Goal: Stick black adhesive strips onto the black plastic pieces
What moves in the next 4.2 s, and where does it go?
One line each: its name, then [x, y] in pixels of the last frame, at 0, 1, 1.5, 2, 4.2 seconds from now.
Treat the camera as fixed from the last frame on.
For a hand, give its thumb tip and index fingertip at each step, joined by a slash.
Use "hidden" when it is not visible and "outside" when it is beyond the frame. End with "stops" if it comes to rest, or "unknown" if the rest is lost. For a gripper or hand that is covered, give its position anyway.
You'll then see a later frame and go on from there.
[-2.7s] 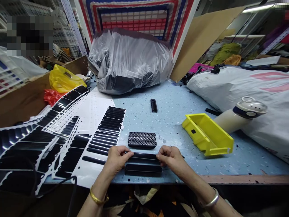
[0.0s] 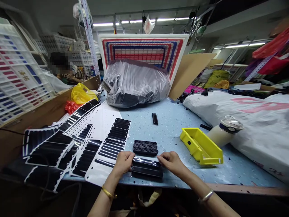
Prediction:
black adhesive strip: [105, 163] [105, 163] [105, 163] [105, 163] [147, 140]

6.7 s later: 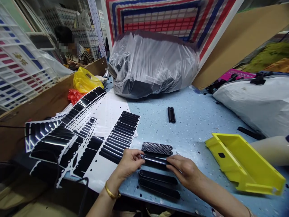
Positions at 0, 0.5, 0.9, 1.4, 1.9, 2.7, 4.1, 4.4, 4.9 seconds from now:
left hand: [144, 161]/[146, 156] [144, 161]/[146, 157] [144, 160]/[146, 157] [144, 160]/[146, 157] [146, 153]/[144, 160] [146, 162]/[146, 157] [146, 161]/[146, 157] [146, 161]/[146, 157] [147, 156]/[146, 158]
right hand: [169, 163]/[165, 166] [167, 163]/[164, 167] [167, 163]/[164, 168] [167, 164]/[165, 170] [166, 164]/[165, 170] [167, 164]/[165, 170] [166, 165]/[165, 171] stops

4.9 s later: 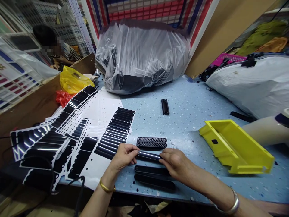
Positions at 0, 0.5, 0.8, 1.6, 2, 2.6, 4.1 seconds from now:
black adhesive strip: [149, 156] [150, 156] [151, 157] [152, 157] [153, 157] [154, 158] [155, 160]
left hand: [141, 151]/[141, 153] [141, 148]/[140, 152] [143, 151]/[141, 154] [144, 151]/[141, 155] [144, 152]/[141, 155] [143, 154]/[145, 153] [153, 161]/[155, 162]
right hand: [161, 158]/[161, 165] [162, 159]/[162, 166] [160, 160]/[159, 163] [164, 162]/[157, 159] [164, 162]/[158, 159] [165, 163]/[159, 158] [189, 160]/[184, 161]

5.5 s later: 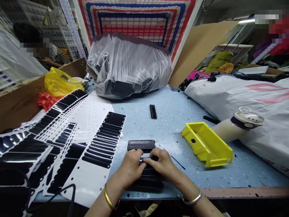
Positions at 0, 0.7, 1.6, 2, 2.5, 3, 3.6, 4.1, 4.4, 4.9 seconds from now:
thin black pick tool: [178, 162] hidden [176, 158] [169, 162] [163, 163] [159, 161] hidden hidden hidden hidden
left hand: [141, 162]/[143, 159] [143, 165]/[144, 160] [151, 165]/[151, 165] [148, 165]/[151, 167] [148, 165]/[151, 166] [150, 165]/[152, 167] [149, 165]/[152, 167] stops
right hand: [144, 158]/[150, 160] [160, 147]/[160, 159] [179, 157]/[179, 165] [173, 164]/[167, 162] [172, 171]/[164, 163] [164, 161]/[161, 171] [163, 163]/[161, 173] [157, 159]/[160, 167] [155, 160]/[160, 165] [157, 164]/[160, 165]

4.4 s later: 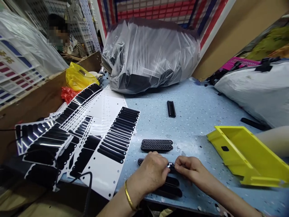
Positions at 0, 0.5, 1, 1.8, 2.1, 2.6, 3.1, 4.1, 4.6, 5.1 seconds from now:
black adhesive strip: [158, 164] [160, 166] [162, 166] [166, 166] [163, 166] stops
left hand: [168, 170]/[165, 172] [167, 170]/[166, 172] [166, 169]/[166, 173] [167, 168]/[167, 171] [153, 166]/[157, 170] [150, 165]/[155, 170] stops

